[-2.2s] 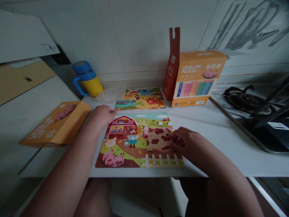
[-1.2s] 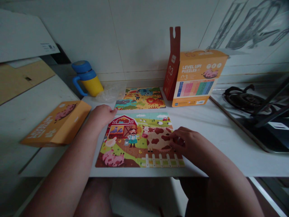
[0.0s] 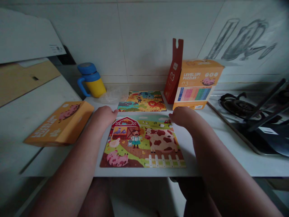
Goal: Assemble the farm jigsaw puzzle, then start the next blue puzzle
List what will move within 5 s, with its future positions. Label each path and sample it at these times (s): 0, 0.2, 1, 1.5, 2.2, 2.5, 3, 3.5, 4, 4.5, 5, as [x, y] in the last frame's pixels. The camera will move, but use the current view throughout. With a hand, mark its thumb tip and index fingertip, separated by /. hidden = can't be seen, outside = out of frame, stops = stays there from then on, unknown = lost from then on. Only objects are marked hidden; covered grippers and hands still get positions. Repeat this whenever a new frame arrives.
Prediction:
left hand: [118, 110]/[112, 117] [118, 110]/[113, 117] [120, 113]/[115, 119] [127, 121]/[124, 115] [127, 123]/[124, 116] [126, 123]/[124, 115] [127, 123]/[124, 115] [127, 123]/[124, 116] [127, 123]/[124, 116] [127, 119]/[125, 115] [127, 116]/[125, 116]
right hand: [171, 115]/[174, 117] [170, 118]/[173, 124] [169, 120]/[172, 123] [164, 127]/[166, 116] [163, 127]/[166, 116] [161, 122]/[163, 116] [160, 125]/[161, 117] [157, 126]/[161, 117] [157, 129]/[160, 117] [156, 122]/[160, 117] [157, 117]/[159, 117]

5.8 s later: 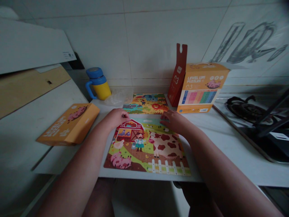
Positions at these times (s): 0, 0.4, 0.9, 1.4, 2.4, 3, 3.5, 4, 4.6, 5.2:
farm jigsaw puzzle: [147, 142] [147, 142] [147, 142] [147, 142] [147, 142] [147, 142] [147, 143] [146, 141] [147, 136] [147, 135]
clear plastic bag: [119, 98] [119, 98] [119, 98] [121, 96] [226, 138] [235, 145] stops
left hand: [130, 119]/[129, 120] [129, 119]/[129, 121] [130, 116]/[129, 114] [130, 107]/[129, 99] [129, 170]/[133, 150] [126, 167]/[126, 149] [127, 175]/[126, 157] [123, 166]/[126, 155] [126, 158]/[127, 150] [121, 135]/[122, 135]
right hand: [162, 121]/[162, 120] [161, 121]/[162, 120] [162, 121]/[162, 119] [161, 121]/[161, 114] [243, 165]/[230, 149] [186, 173]/[182, 154] [179, 179]/[171, 160] [178, 172]/[169, 158] [177, 160]/[168, 150] [174, 141]/[170, 137]

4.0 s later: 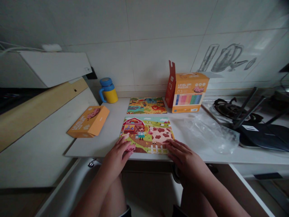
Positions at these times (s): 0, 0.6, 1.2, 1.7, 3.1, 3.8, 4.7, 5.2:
farm jigsaw puzzle: [147, 133] [148, 130] [148, 129] [148, 129] [148, 130] [148, 130] [144, 134] [140, 138]
left hand: [130, 150]/[132, 144] [132, 145]/[133, 140] [128, 128]/[129, 129] [127, 112]/[125, 114] [128, 114]/[126, 115] [128, 115]/[125, 117] [123, 122]/[121, 122] [101, 163]/[109, 171]
right hand: [171, 154]/[164, 145] [170, 146]/[164, 140] [168, 132]/[165, 130] [164, 117]/[165, 114] [166, 114]/[167, 111] [168, 115]/[169, 111] [162, 118]/[162, 115] [151, 119]/[151, 118]

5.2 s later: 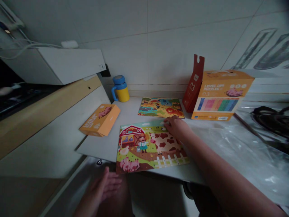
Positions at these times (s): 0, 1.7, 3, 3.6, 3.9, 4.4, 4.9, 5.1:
farm jigsaw puzzle: [151, 145] [149, 140] [149, 140] [151, 139] [155, 139] [160, 134] stops
clear plastic bag: [253, 158] [253, 158] [253, 158] [253, 158] [253, 158] [253, 158] [273, 158] [230, 130]
left hand: [108, 166]/[116, 175] [123, 159]/[125, 170] [120, 171]/[126, 159] [129, 159]/[130, 142] [134, 151]/[136, 136] [146, 148]/[144, 133] [144, 146]/[143, 136] [144, 146]/[144, 137]
right hand: [165, 124]/[165, 122] [131, 169]/[126, 150] [129, 168]/[126, 150] [128, 157]/[131, 140] [132, 150]/[137, 135] [144, 149]/[146, 134] [234, 151]/[235, 143] [229, 146]/[222, 139]

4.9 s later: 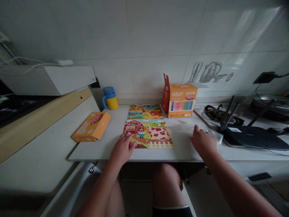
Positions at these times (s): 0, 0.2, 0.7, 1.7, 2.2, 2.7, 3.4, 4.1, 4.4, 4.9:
farm jigsaw puzzle: [147, 133] [147, 133] [147, 133] [147, 133] [146, 135] [134, 141] [129, 143] [128, 142] [124, 140] [119, 135]
clear plastic bag: [209, 133] [186, 119] [147, 111] [155, 111] stops
flat orange puzzle box: [92, 127] [92, 127] [92, 127] [93, 127] [94, 123] [91, 125] [87, 130] [85, 132] [82, 132] [70, 136]
left hand: [135, 142]/[133, 135] [134, 143]/[134, 136] [133, 144]/[133, 136] [96, 140]/[85, 131] [97, 132]/[86, 126] unknown
right hand: [193, 135]/[194, 130] [188, 130]/[186, 128] [145, 115]/[143, 114] [160, 132]/[160, 127] [157, 134]/[156, 130] [144, 156]/[140, 153] [142, 170]/[129, 153] [130, 168]/[117, 157] [116, 170]/[110, 154] [97, 165]/[100, 146]

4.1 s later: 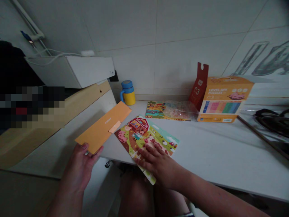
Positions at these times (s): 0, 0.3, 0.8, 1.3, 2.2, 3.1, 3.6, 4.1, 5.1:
farm jigsaw puzzle: [146, 143] [142, 140] [136, 134] [132, 129] [129, 129] [130, 123] stops
flat orange puzzle box: [103, 127] [101, 128] [89, 130] [91, 132] [95, 136] [115, 120] stops
large orange puzzle carton: [220, 98] [220, 98] [220, 98] [220, 98] [220, 98] [220, 98] [220, 98] [220, 98] [230, 84]
left hand: [89, 140]/[89, 135] [85, 141]/[84, 135] [73, 146]/[72, 137] [72, 148]/[73, 141] [79, 153]/[76, 151] [117, 134]/[106, 126] [119, 136]/[109, 129] [188, 122]/[188, 119] [211, 97]/[210, 99]
right hand: [150, 176]/[135, 160] [135, 175]/[128, 154] [115, 166]/[118, 143] [103, 159]/[113, 135] [142, 146]/[143, 140] [150, 124]/[153, 121] [168, 110]/[167, 108] [233, 106]/[235, 110] [279, 35]/outside

